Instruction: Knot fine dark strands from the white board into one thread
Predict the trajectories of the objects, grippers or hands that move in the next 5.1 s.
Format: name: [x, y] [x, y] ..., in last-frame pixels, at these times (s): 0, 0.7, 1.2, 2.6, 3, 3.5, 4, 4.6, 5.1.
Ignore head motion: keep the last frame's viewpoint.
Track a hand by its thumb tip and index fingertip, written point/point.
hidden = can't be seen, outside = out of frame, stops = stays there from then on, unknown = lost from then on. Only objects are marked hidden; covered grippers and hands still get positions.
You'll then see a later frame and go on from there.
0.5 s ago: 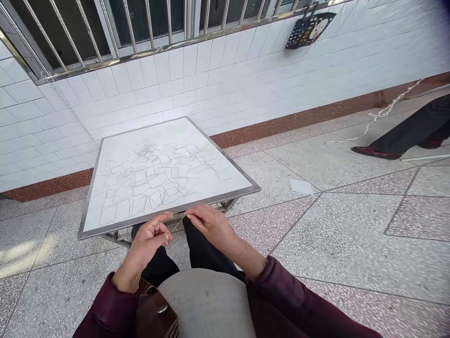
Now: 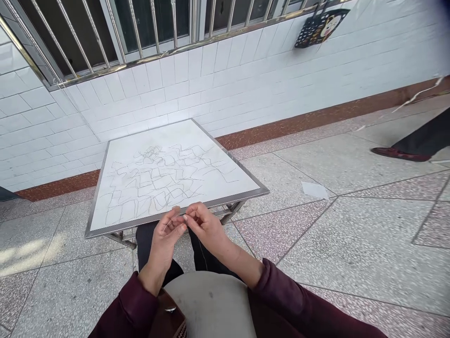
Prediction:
fine dark strand: [183, 215] [179, 224] [175, 228] [172, 237] [174, 246] [175, 245] [177, 243] [174, 239] [179, 247]
left hand: [182, 224]/[177, 209] [173, 228]/[172, 211] [168, 220]/[163, 209] [162, 222]/[155, 213] [167, 226]/[162, 216] [170, 226]/[165, 216] [171, 224]/[165, 215] [163, 223]/[158, 213] [169, 225]/[164, 215]
right hand: [186, 217]/[187, 216] [184, 226]/[182, 228] [182, 233]/[180, 233] [181, 243]/[181, 247] [181, 251]/[180, 257] [182, 250]/[181, 259] [187, 244]/[180, 252] [185, 234]/[181, 240] [184, 238]/[183, 249]

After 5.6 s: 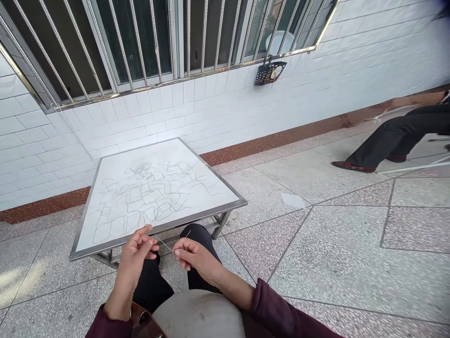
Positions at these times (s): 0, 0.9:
fine dark strand: [170, 250] [207, 215]
left hand: [154, 236]/[151, 227] [160, 254]/[162, 252]
right hand: [173, 250]/[174, 253] [205, 210]/[209, 212]

